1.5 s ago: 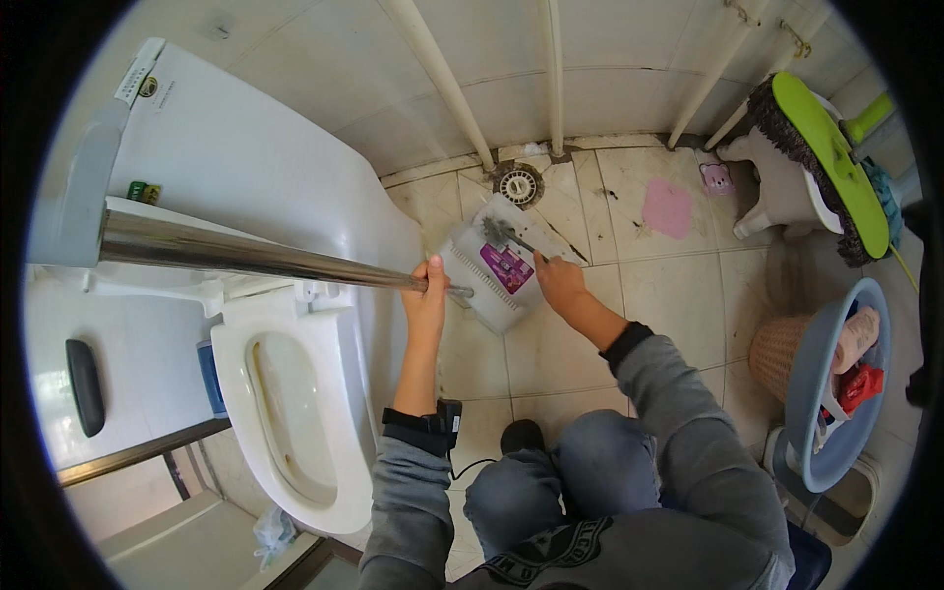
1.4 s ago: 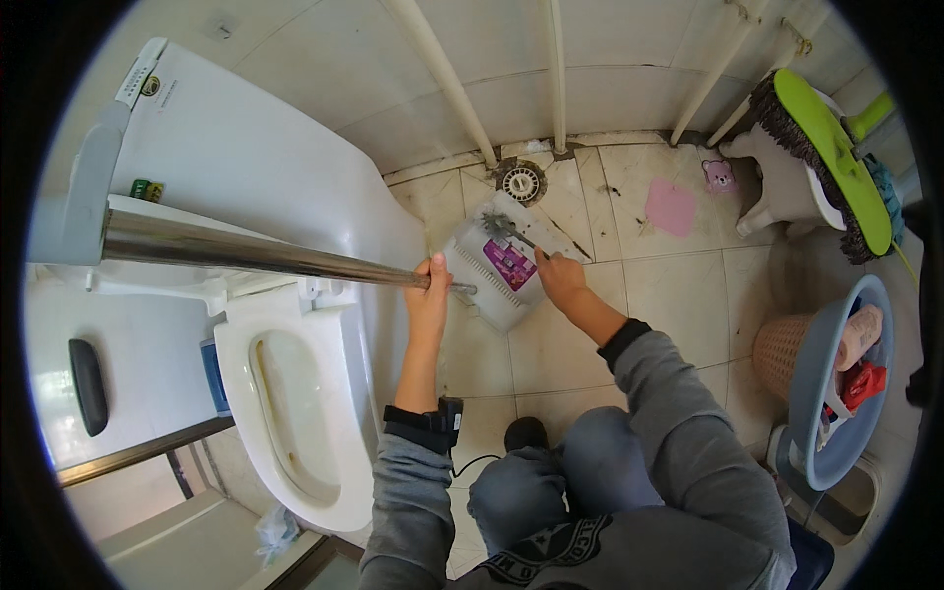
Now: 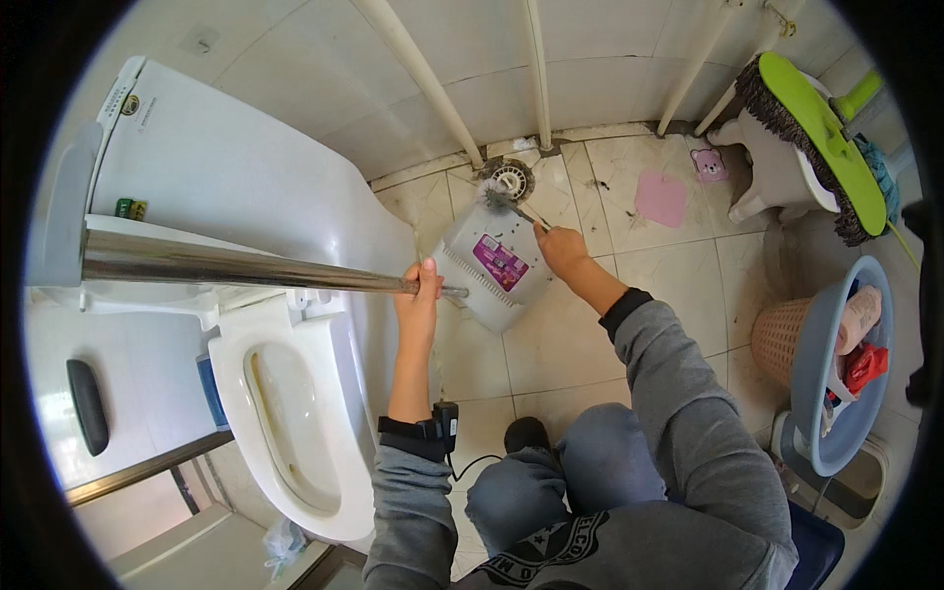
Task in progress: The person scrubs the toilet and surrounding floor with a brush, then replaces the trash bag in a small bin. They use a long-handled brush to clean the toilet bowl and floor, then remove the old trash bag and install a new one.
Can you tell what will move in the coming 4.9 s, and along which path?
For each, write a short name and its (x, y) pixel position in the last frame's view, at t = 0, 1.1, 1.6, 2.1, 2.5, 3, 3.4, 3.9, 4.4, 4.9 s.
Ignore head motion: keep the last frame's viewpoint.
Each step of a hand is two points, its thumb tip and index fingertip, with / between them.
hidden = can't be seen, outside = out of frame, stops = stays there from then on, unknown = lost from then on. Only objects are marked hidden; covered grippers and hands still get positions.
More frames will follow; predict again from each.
white dustpan with long metal handle: (493, 268) (504, 275) (504, 277) (500, 279) (497, 287) (502, 285) (489, 291) (490, 292) (481, 290) (470, 288)
gray-green toilet brush with white bristles: (519, 212) (547, 298) (551, 302) (534, 297) (530, 309) (513, 280) (560, 270) (547, 226) (565, 294) (546, 294)
left hand: (428, 258)/(431, 287) (430, 263)/(436, 293) (431, 264)/(435, 294) (431, 269)/(432, 277) (397, 264)/(402, 263) (400, 265)/(412, 294) (399, 269)/(406, 300) (403, 273)/(407, 301) (407, 272)/(412, 300) (413, 273)/(417, 301)
right hand: (551, 243)/(541, 221) (599, 311)/(579, 300) (609, 309)/(586, 299) (577, 308)/(556, 297) (565, 324)/(549, 309) (535, 294)/(524, 277) (608, 294)/(591, 273) (582, 254)/(574, 235) (613, 331)/(594, 310) (592, 326)/(572, 305)

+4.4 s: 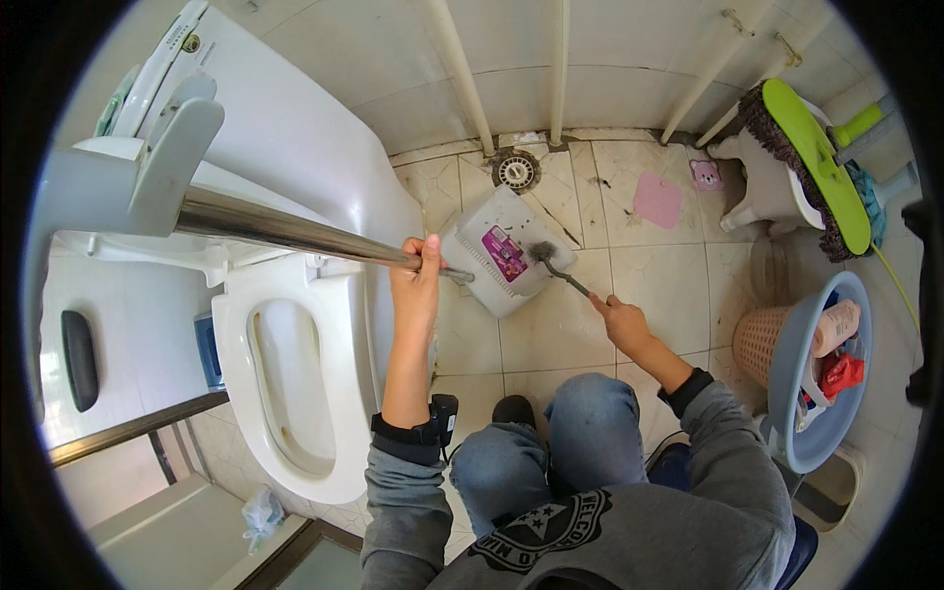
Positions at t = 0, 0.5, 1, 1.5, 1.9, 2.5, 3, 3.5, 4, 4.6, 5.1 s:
white dustpan with long metal handle: (500, 257) (490, 254) (492, 256) (494, 254) (494, 256) (497, 257) (498, 252) (507, 257) (535, 236) (479, 233) (455, 205)
gray-green toilet brush with white bristles: (566, 277) (547, 276) (560, 269) (567, 263) (573, 266) (515, 218) (534, 206) (595, 276) (622, 244) (568, 181) (605, 189)
left hand: (434, 233)/(433, 261) (439, 235)/(438, 263) (440, 235)/(438, 264) (442, 232)/(440, 260) (444, 233)/(440, 262) (441, 232)/(439, 260) (443, 229)/(441, 257) (429, 232)/(437, 241) (300, 311)/(332, 334) (272, 373)/(309, 392) (237, 364)/(287, 390)
right hand: (609, 316)/(592, 295) (588, 310)/(571, 289) (599, 308)/(584, 287) (609, 309)/(590, 283) (613, 311)/(596, 285) (556, 243)/(537, 224) (565, 245)/(546, 222) (630, 316)/(622, 295) (646, 306)/(646, 282) (617, 239)/(613, 216) (651, 263)/(648, 238)

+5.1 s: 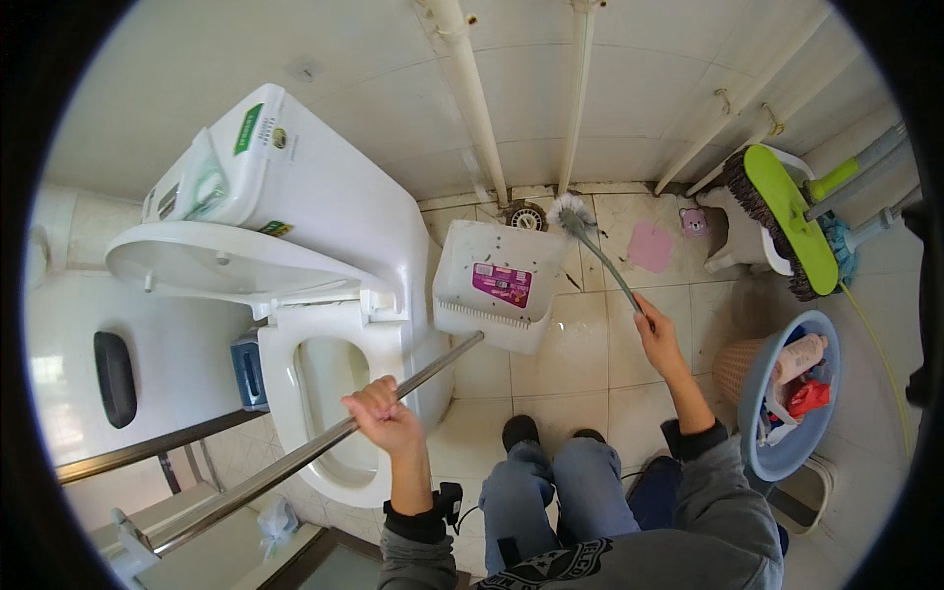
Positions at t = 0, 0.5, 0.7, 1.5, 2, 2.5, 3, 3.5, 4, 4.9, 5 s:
white dustpan with long metal handle: (497, 289) (570, 308) (621, 312) (492, 266) (526, 298) (503, 299) (479, 299) (441, 275) (446, 292) (466, 307) (469, 315)
gray-green toilet brush with white bristles: (602, 257) (566, 281) (544, 289) (713, 340) (691, 280) (622, 193) (564, 191) (547, 261) (558, 312) (640, 285) (637, 274)
left hand: (336, 401)/(373, 418) (251, 427)/(318, 465) (162, 429)/(251, 494) (160, 374)/(183, 380) (160, 402)/(186, 439) (154, 422)/(182, 451) (169, 429)/(195, 451) (162, 415)/(183, 441) (157, 407)/(181, 439) (135, 367)/(172, 414) (138, 361)/(178, 411)
right hand: (635, 316)/(634, 296) (616, 346)/(609, 320) (611, 347)/(599, 319) (725, 447)/(723, 420) (733, 395)/(730, 355) (688, 321)/(680, 278) (641, 313)/(633, 269) (630, 403)/(624, 361) (641, 441)/(641, 399) (679, 413)/(677, 379) (681, 405)/(679, 372)

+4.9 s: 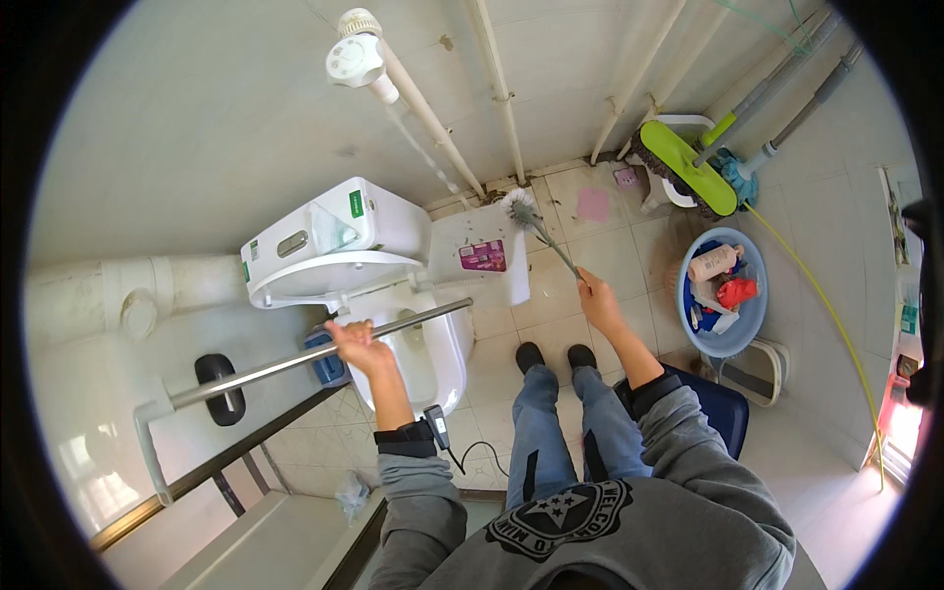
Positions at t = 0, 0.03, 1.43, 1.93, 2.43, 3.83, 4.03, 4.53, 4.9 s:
white dustpan with long metal handle: (478, 261) (480, 263) (492, 254) (498, 275) (483, 242) (471, 231) (482, 221) (546, 225) (538, 229)
gray-green toilet brush with white bristles: (547, 239) (544, 235) (569, 250) (564, 244) (554, 209) (570, 223) (548, 200) (495, 226) (498, 226)
left hand: (322, 327)/(349, 344) (330, 321)/(356, 338) (468, 291)/(464, 283) (333, 313)/(350, 313) (317, 392)/(351, 382) (298, 369)/(330, 363) (309, 358)/(342, 349) (361, 374)/(393, 369) (417, 369)/(439, 367)
right hand: (579, 290)/(578, 277) (578, 286)/(577, 273) (582, 296)/(582, 302) (586, 287)/(589, 297) (595, 256)/(589, 249) (613, 268)/(609, 254) (582, 267)/(575, 269) (466, 278)/(482, 280) (461, 301)/(480, 300)

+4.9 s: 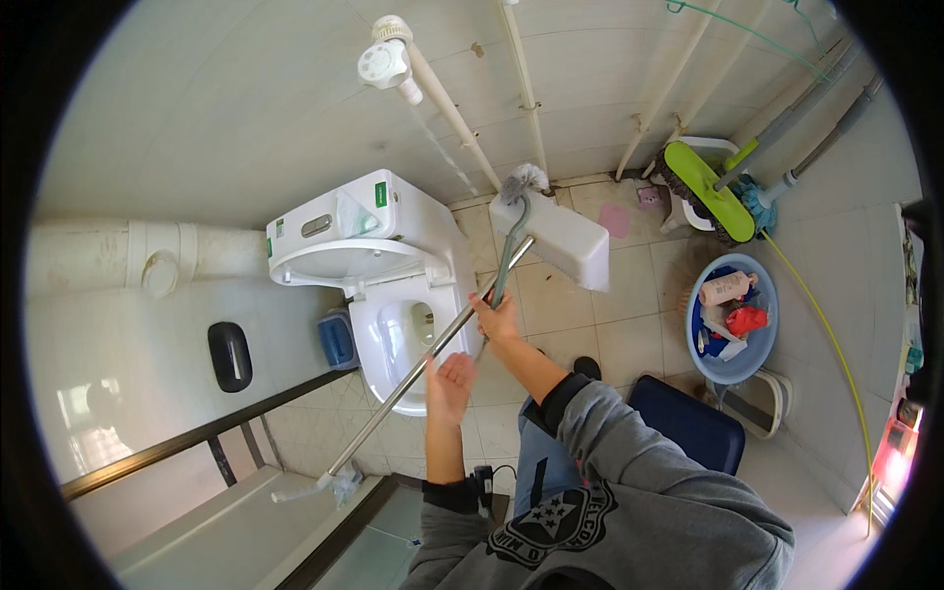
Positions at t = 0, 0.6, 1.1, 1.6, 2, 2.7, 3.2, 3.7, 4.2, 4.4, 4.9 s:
white dustpan with long metal handle: (552, 236) (519, 221) (495, 205) (503, 218) (496, 220) (465, 238) (472, 255) (457, 222) (452, 223) (448, 228) (465, 236)
gray-green toilet brush with white bristles: (513, 229) (500, 225) (492, 205) (488, 207) (490, 183) (555, 240) (556, 213) (541, 185) (537, 192) (564, 213) (547, 204)
left hand: (421, 357)/(443, 358) (457, 325)/(446, 345) (442, 317)/(431, 335) (440, 322)/(428, 337) (435, 322)/(425, 338) (419, 345)/(417, 368) (393, 350)/(412, 370) (380, 327)/(400, 348) (371, 327)/(390, 349) stops
right hand: (471, 297)/(489, 298) (543, 280)/(544, 274) (569, 266)/(551, 231) (567, 259)/(547, 225) (566, 240)/(551, 208) (621, 303)/(615, 277) (615, 257)/(611, 244) (603, 224)/(598, 217) (595, 226)/(591, 223) (620, 243)/(615, 240) (604, 235)/(601, 233)

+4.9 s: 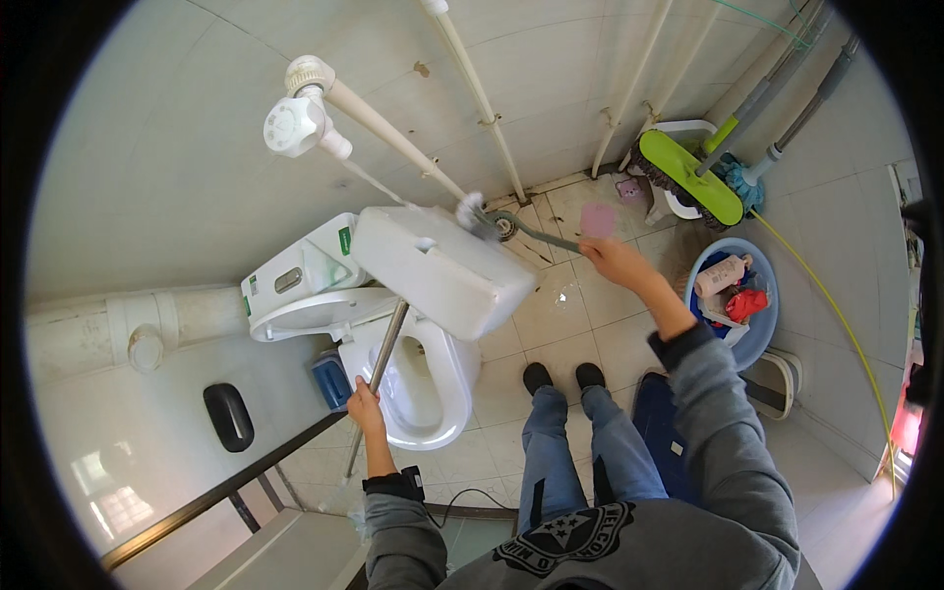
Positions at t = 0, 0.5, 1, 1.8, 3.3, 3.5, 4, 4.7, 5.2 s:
white dustpan with long metal handle: (441, 268) (433, 262) (433, 261) (443, 258) (447, 235) (484, 240) (523, 255) (532, 281) (534, 272)
gray-green toilet brush with white bristles: (521, 226) (518, 221) (547, 243) (519, 223) (576, 269) (597, 280) (603, 276) (517, 264) (520, 257)
left hand: (355, 376)/(377, 395) (347, 373)/(370, 389) (351, 373)/(372, 389) (351, 369)/(373, 389) (399, 353)/(410, 373) (436, 341)/(428, 349) (457, 306)/(457, 305) (487, 325)/(484, 321) (378, 356)/(386, 352)
right hand: (586, 250)/(584, 247) (584, 245)/(581, 243) (608, 267)/(606, 265) (580, 254)/(575, 251) (615, 317)/(615, 309) (626, 330)/(624, 324) (616, 334)/(610, 337) (494, 290)/(491, 294) (491, 294)/(487, 300)

